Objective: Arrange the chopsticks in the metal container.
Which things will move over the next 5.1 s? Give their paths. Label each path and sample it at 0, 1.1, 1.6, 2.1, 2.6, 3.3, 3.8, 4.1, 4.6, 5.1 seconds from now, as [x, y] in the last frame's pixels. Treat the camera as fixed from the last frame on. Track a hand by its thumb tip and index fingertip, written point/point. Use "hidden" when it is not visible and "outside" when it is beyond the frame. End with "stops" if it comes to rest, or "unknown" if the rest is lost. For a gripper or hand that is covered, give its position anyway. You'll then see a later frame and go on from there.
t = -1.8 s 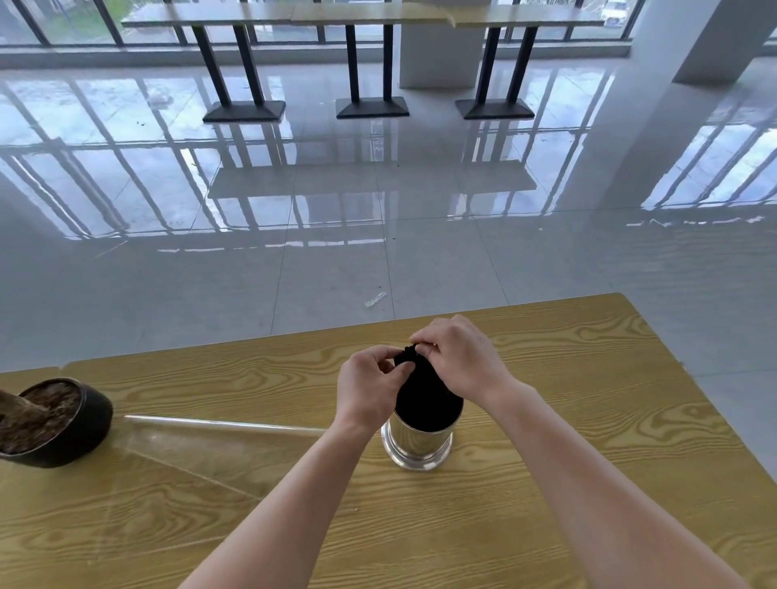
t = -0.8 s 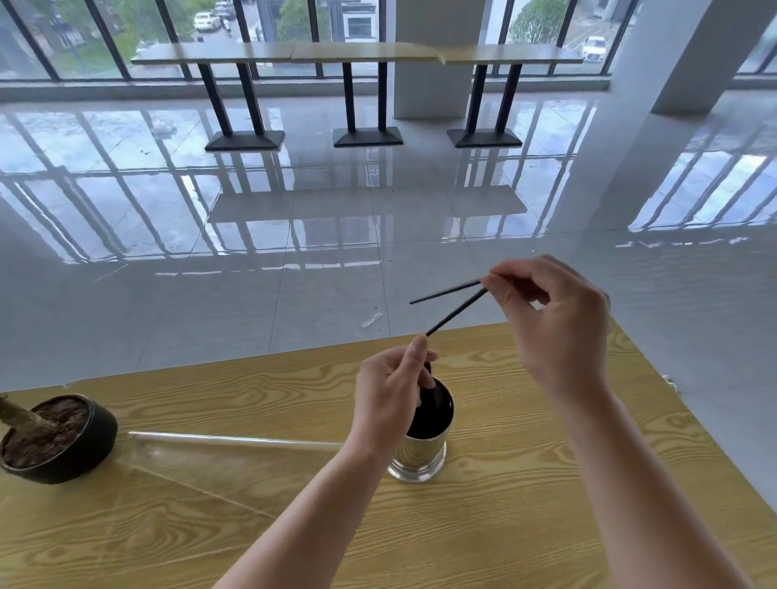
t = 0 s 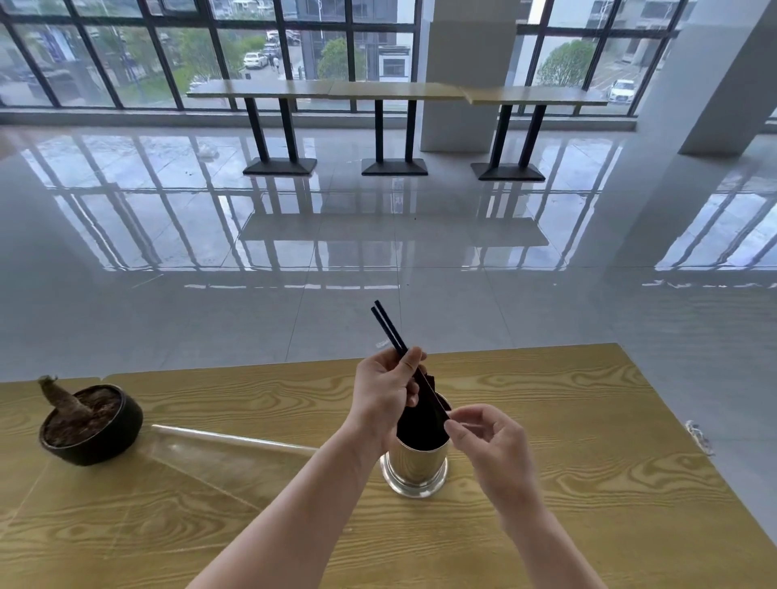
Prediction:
small bunch of black chopsticks: hidden hidden hidden hidden hidden hidden [419, 378] [422, 371] [446, 314] [418, 331]
left hand: [417, 352]/[426, 360] [401, 393]/[394, 375] [406, 388]/[401, 372] [406, 391]/[402, 376] [408, 377]/[406, 367] [411, 377]/[413, 373] [409, 376]/[410, 373] [404, 376]/[403, 369] [416, 378]/[426, 370] [421, 314]/[437, 327]
right hand: [447, 424]/[450, 417] [430, 399]/[430, 384] [437, 368]/[434, 358] [423, 368]/[420, 373] [419, 363]/[415, 367] [420, 369]/[415, 375] [416, 359]/[415, 361] [423, 348]/[421, 349] [473, 275]/[472, 272] [485, 345]/[486, 345]

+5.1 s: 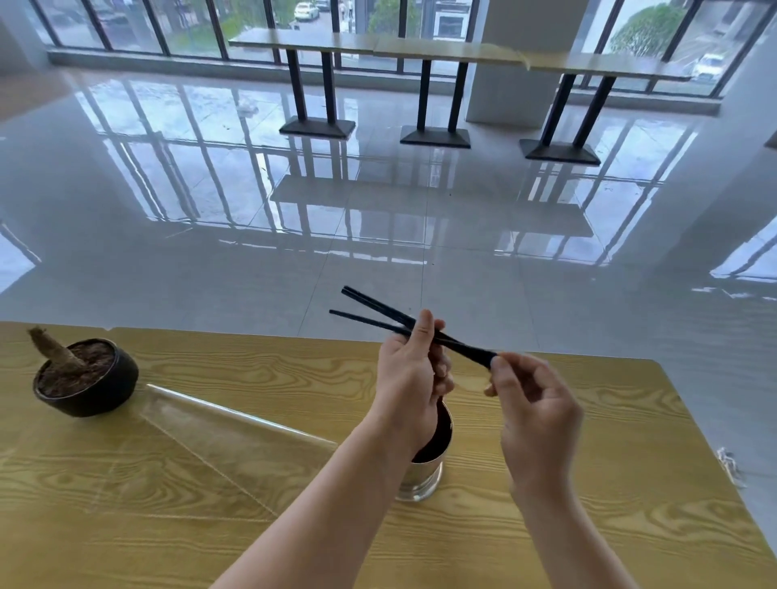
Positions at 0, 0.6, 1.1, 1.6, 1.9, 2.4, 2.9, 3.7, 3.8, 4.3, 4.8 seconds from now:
small bunch of black chopsticks: [419, 332] [440, 376] [456, 406] hidden hidden hidden hidden hidden hidden hidden hidden
pair of black chopsticks: hidden hidden hidden hidden hidden hidden [409, 377] [406, 370] [405, 365] [365, 318] [393, 344]
left hand: [426, 312]/[443, 329] [449, 399]/[437, 414] [367, 430]/[372, 433] [397, 401]/[384, 379] [391, 386]/[390, 380] [390, 383]/[390, 384] [393, 375]/[394, 372] [412, 337]/[411, 335] [409, 331]/[405, 325] [306, 277]/[303, 279] [326, 335]/[323, 337]
right hand: [497, 359]/[497, 360] [434, 354]/[429, 343] [453, 384]/[452, 382] [426, 407]/[436, 391] [432, 401]/[440, 382] [414, 360]/[410, 352] [411, 353]/[412, 355] [409, 332]/[412, 325] [423, 333]/[426, 328] [463, 356]/[454, 346] [472, 346]/[468, 343]

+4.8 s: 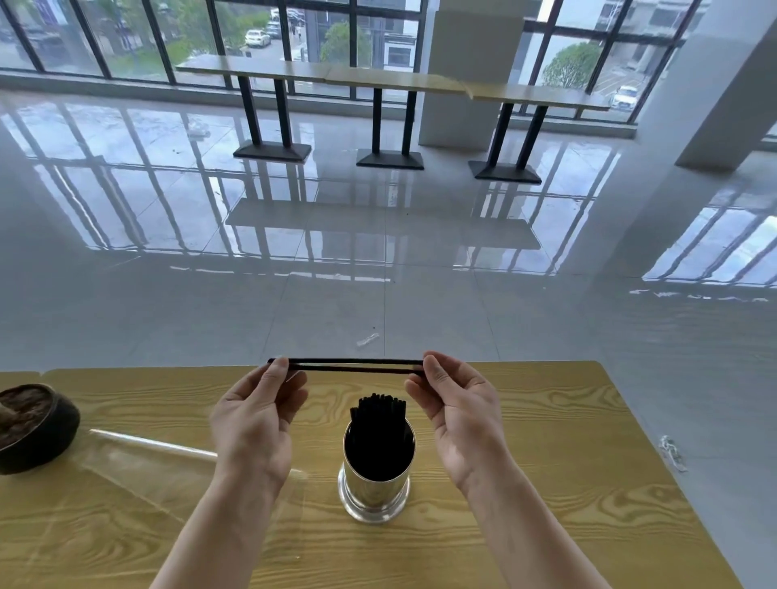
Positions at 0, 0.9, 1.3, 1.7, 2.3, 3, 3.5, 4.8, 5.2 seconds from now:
pair of black chopsticks: [352, 366] [424, 386] hidden hidden hidden hidden hidden hidden hidden
left hand: [285, 362]/[282, 364] [347, 436]/[340, 421] [360, 427]/[358, 421] [355, 428]/[357, 419] [358, 427]/[351, 416] [361, 446]/[340, 401] [370, 451]/[352, 394] [320, 468]/[300, 409] [219, 550]/[204, 499]
right hand: [426, 362]/[423, 359] [441, 346]/[447, 341] [385, 406]/[389, 397] [389, 424]/[391, 404] [389, 420]/[405, 396] [384, 427]/[407, 376] [372, 435]/[384, 378] [388, 432]/[393, 382] [318, 529]/[305, 518]

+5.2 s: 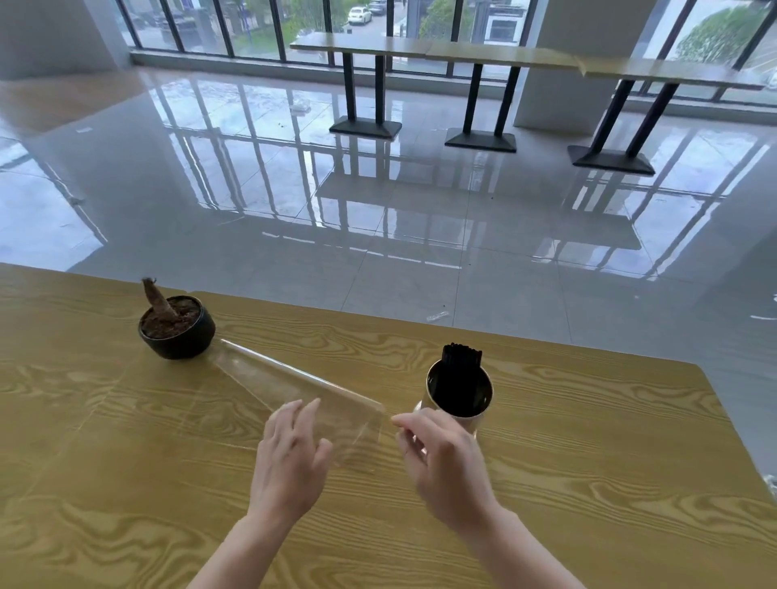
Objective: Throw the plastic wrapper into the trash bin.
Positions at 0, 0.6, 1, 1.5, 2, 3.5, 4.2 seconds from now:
clear plastic wrapper: [285, 398] [285, 398] [273, 402] [259, 450] [273, 458] outside outside
left hand: [321, 439]/[311, 400] [243, 454]/[256, 412] [232, 472]/[249, 433] [166, 457]/[167, 453] [194, 457]/[161, 453] outside outside
right hand: [404, 436]/[395, 424] [357, 457]/[368, 422] [339, 427]/[346, 419] [359, 458]/[369, 424] [359, 461]/[363, 415] [37, 535]/[43, 537] outside

